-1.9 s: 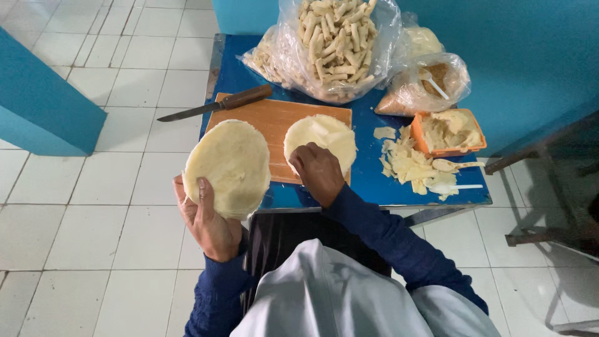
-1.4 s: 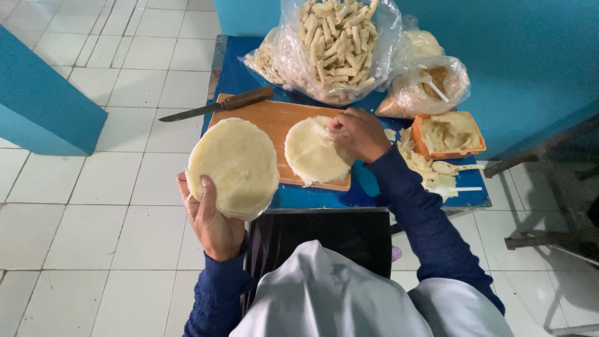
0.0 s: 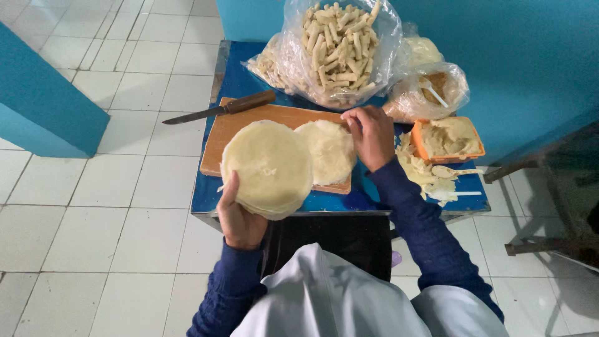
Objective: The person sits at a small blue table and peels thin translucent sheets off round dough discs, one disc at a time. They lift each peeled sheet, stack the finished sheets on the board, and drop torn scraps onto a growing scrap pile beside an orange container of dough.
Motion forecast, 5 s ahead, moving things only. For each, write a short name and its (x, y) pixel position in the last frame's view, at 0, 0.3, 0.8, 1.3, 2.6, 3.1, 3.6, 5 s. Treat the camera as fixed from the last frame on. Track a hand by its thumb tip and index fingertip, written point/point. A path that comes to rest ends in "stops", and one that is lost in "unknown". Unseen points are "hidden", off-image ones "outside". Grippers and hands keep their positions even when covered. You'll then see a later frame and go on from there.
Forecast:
stack of round dough wrappers: (267, 168) (306, 158) (324, 147) (334, 156) (319, 194) (232, 199) (226, 195) (311, 141)
thin round dough sheet: hidden hidden hidden (334, 146) (368, 150) (364, 145) (322, 154) hidden
left hand: (231, 173)/(248, 153) (269, 160)/(289, 142) (277, 144)/(300, 129) (325, 180)/(321, 139) (299, 184)/(310, 159) (205, 196)/(213, 171) (198, 195)/(204, 176) (278, 146)/(298, 131)
right hand: (346, 119)/(344, 116) (341, 155)/(341, 137) (331, 189)/(331, 182) (350, 163)/(352, 162) (380, 120)/(378, 127) (341, 127)/(340, 121) (327, 126)/(323, 116) (316, 178)/(317, 172)

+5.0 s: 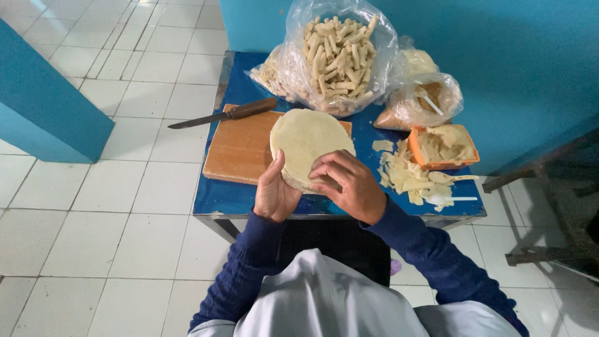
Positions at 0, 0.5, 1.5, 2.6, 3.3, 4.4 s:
stack of round dough wrappers: (311, 147) (314, 156) (319, 178) (213, 188) (224, 188) (293, 145)
thin round dough sheet: hidden (315, 147) (321, 153) (337, 160) (320, 159) (341, 147)
left hand: (278, 151)/(298, 137) (309, 185)/(312, 149) (297, 174)/(305, 152) (175, 192)/(188, 174) (186, 190)/(200, 174) (250, 152)/(282, 134)
right hand: (315, 183)/(316, 178) (328, 161)/(332, 159) (322, 162)/(328, 148) (326, 147)/(329, 141) (327, 154)/(331, 143) (299, 179)/(301, 166)

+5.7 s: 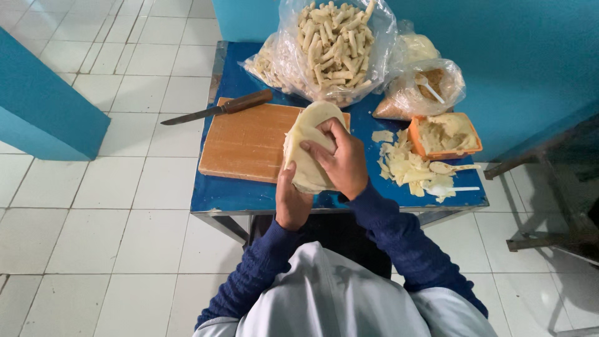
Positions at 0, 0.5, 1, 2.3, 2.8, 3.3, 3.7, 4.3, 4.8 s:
stack of round dough wrappers: (314, 148) (314, 152) (310, 157) (209, 160) (204, 164) (209, 163) (211, 162) (243, 156) (285, 142)
thin round dough sheet: (316, 139) (316, 142) (317, 135) (293, 148) (313, 150) (316, 149) (311, 149) (324, 145) (324, 145)
left hand: (296, 166)/(305, 146) (280, 154)/(293, 136) (285, 159)/(293, 134) (172, 184)/(175, 156) (167, 187)/(169, 161) (171, 185)/(177, 158) (173, 183)/(178, 158) (202, 172)/(222, 145) (250, 156)/(275, 134)
right hand: (304, 147)/(317, 137) (332, 124)/(337, 128) (311, 138)/(320, 128) (338, 134)/(335, 127) (308, 124)/(312, 119) (339, 136)/(320, 113) (352, 169)/(341, 159) (349, 165)/(340, 153) (290, 182)/(289, 157)

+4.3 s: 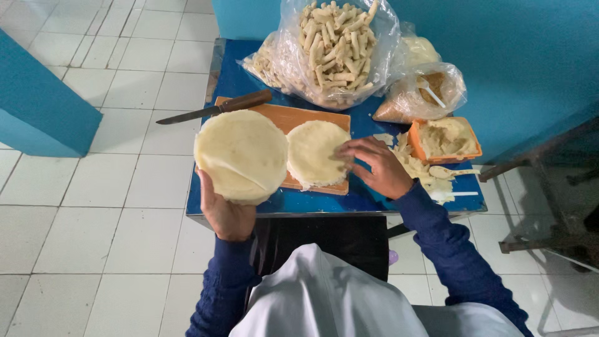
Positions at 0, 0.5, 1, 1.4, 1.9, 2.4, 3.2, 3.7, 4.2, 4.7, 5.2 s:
stack of round dough wrappers: (241, 156) (284, 143) (303, 165) (309, 177) (247, 183) (226, 174) (221, 176) stops
thin round dough sheet: hidden (286, 139) (309, 143) (321, 146) (339, 139) (315, 153) stops
left hand: (198, 172)/(219, 145) (247, 157)/(273, 134) (282, 164)/(293, 145) (273, 165)/(296, 156) (204, 174)/(225, 153) (180, 177)/(198, 155) (177, 180)/(194, 157) stops
right hand: (347, 168)/(339, 155) (289, 185)/(288, 159) (320, 133)/(320, 135) (316, 133)/(323, 128) (340, 128)/(342, 117) (302, 130)/(305, 120) (332, 142)/(306, 120) (346, 130)/(338, 120) (345, 153)/(353, 148) (341, 158)/(353, 134) (301, 172)/(306, 165)

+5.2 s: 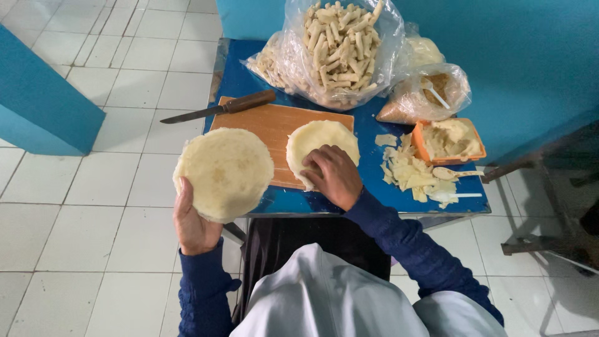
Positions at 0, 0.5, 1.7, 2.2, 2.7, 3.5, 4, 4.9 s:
stack of round dough wrappers: (224, 174) (230, 172) (243, 165) (310, 139) (320, 152) (339, 163) (340, 171) (222, 140)
thin round dough sheet: hidden hidden hidden hidden (321, 148) (342, 156) (350, 153) (424, 157)
left hand: (181, 180)/(196, 155) (186, 178)/(201, 153) (198, 173)/(220, 149) (264, 146)/(295, 125) (310, 170)/(310, 143) (314, 170)/(328, 155) (316, 167)/(333, 154) (187, 154)/(202, 131)
right hand: (304, 172)/(309, 165) (306, 165)/(312, 166) (302, 170)/(298, 142) (311, 177)/(312, 156) (323, 173)/(325, 170) (340, 169)/(339, 170) (362, 153)/(359, 151) (423, 139)/(422, 120)

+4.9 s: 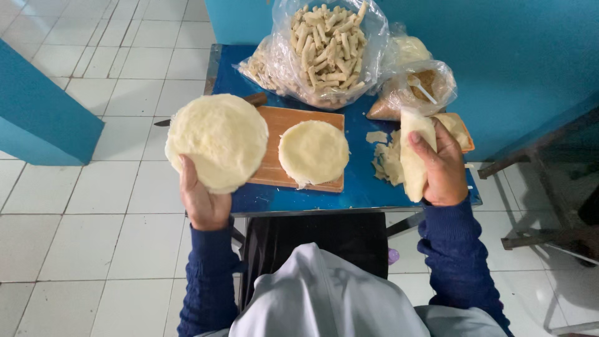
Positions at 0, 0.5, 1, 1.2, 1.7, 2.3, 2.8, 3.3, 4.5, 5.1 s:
stack of round dough wrappers: (217, 143) (230, 157) stops
thin round dough sheet: (416, 153) (383, 157) (324, 192) (325, 189) (328, 199) (345, 207) (373, 215) (360, 195) (351, 191) (347, 195)
left hand: (183, 157)/(197, 135) (252, 184)/(238, 164) (306, 192)/(322, 183) (312, 197)/(326, 187) (322, 211)/(327, 202) (336, 208)/(333, 202) (343, 208)/(347, 186) (340, 205)/(351, 198) (350, 205)/(349, 189) (351, 206)/(342, 188)
right hand: (413, 135)/(412, 116) (376, 142)/(378, 134) (336, 207)/(335, 196) (330, 215)/(334, 201) (335, 221)/(338, 205) (354, 201)/(353, 203) (384, 186)/(376, 188) (384, 162)/(378, 160) (360, 201)/(358, 198) (359, 201)/(352, 200)

